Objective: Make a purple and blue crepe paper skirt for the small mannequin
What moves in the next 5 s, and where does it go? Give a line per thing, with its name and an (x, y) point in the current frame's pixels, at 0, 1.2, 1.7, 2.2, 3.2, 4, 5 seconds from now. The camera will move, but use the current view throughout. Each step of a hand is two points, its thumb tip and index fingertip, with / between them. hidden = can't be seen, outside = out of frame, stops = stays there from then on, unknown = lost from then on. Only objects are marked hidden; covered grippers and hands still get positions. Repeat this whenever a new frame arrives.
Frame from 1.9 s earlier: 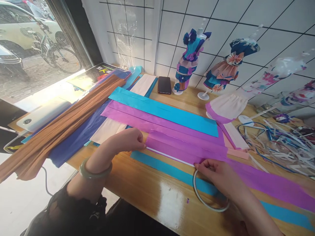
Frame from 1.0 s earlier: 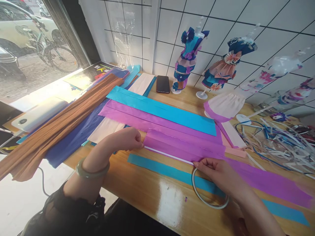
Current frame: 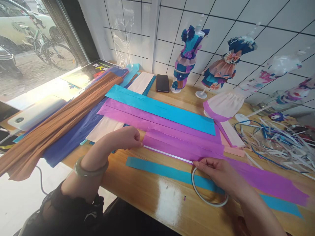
roll of white double-sided tape: (210, 186) (209, 188) (209, 187) (207, 186) (213, 186) (256, 207) (254, 205)
left hand: (142, 146)/(133, 146) (141, 146)/(134, 145) (141, 145)/(132, 144) (133, 136)/(132, 132) (189, 160)/(189, 163) (190, 161)/(188, 163) (194, 161)/(187, 163)
right hand: (194, 162)/(201, 173) (192, 163)/(200, 173) (192, 163)/(200, 173) (191, 163)/(197, 170) (198, 162)/(207, 173) (237, 177)/(243, 190) (231, 176)/(242, 188)

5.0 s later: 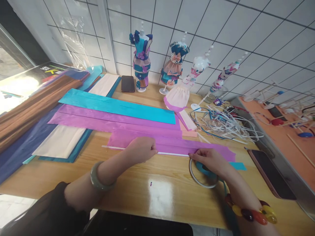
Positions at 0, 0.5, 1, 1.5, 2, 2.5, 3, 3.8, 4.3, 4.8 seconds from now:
roll of white double-sided tape: (204, 172) (205, 173) (209, 179) (210, 182) (216, 184) (228, 183) (234, 182) (240, 188) (241, 183) (241, 183)
purple crepe paper strip: (170, 145) (170, 145) (170, 145) (170, 145) (166, 142) (161, 141) stops
narrow blue crepe paper strip: (211, 176) (211, 176) (211, 176) (211, 176) (211, 176) (211, 176) (211, 176) (211, 176) (232, 192) (258, 182)
left hand: (157, 150)/(153, 153) (156, 150)/(152, 153) (153, 150)/(153, 153) (175, 160)/(176, 159) (181, 160)/(180, 159) (176, 160)/(175, 160) stops
right hand: (188, 154)/(197, 162) (188, 155)/(196, 162) (189, 154)/(197, 163) (187, 153)/(197, 162) (189, 152)/(200, 162) (211, 155)/(207, 161) (225, 161)/(221, 161) (231, 169)/(226, 165) (239, 174)/(233, 171) (265, 167)/(265, 165)

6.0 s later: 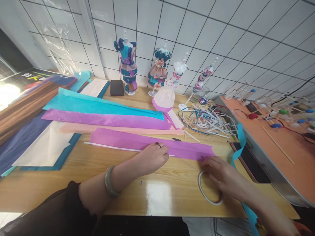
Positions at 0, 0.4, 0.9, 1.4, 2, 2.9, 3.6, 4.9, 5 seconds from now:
roll of white double-sided tape: (210, 187) (205, 188) (209, 182) (215, 174) (212, 174) (211, 173) (210, 172) (212, 176) (212, 175)
left hand: (162, 157)/(162, 159) (162, 157)/(162, 159) (163, 158)/(162, 160) (163, 158)/(162, 160) (162, 158)/(161, 160) (162, 158)/(161, 160) (162, 158)/(161, 160) (182, 165)/(181, 164) (193, 167)/(193, 164)
right hand: (210, 173)/(202, 169) (206, 175)/(202, 176) (200, 163)/(202, 173) (201, 162)/(205, 166) (199, 160)/(203, 165) (197, 160)/(206, 165) (198, 159)/(208, 164) stops

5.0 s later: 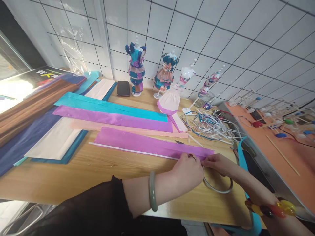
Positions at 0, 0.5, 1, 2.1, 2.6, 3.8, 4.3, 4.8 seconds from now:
roll of white double-sided tape: (217, 178) (218, 179) (228, 180) hidden (238, 180) (240, 183) (234, 183) (232, 182)
right hand: (199, 163)/(209, 168) (199, 164)/(212, 167) (205, 162)/(219, 167) unknown

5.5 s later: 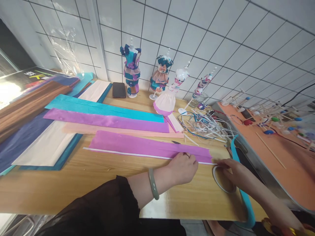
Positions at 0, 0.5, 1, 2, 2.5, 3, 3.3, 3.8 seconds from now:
roll of white double-sided tape: (224, 179) (228, 179) (232, 173) (235, 165) (227, 165) hidden hidden hidden
purple crepe paper strip: (149, 147) (148, 147) (148, 147) (163, 147) (161, 147) (158, 145) stops
left hand: (192, 169)/(194, 166) (192, 169)/(193, 166) (193, 167)/(196, 165) (189, 166)/(189, 166) (182, 169)/(182, 171) (162, 163)/(164, 160) stops
right hand: (222, 169)/(217, 168) (226, 167)/(220, 168) (230, 160)/(225, 156) (233, 154)/(230, 154) (210, 145)/(204, 143) (178, 137)/(177, 142) (177, 143)/(178, 144) (177, 143)/(181, 146)

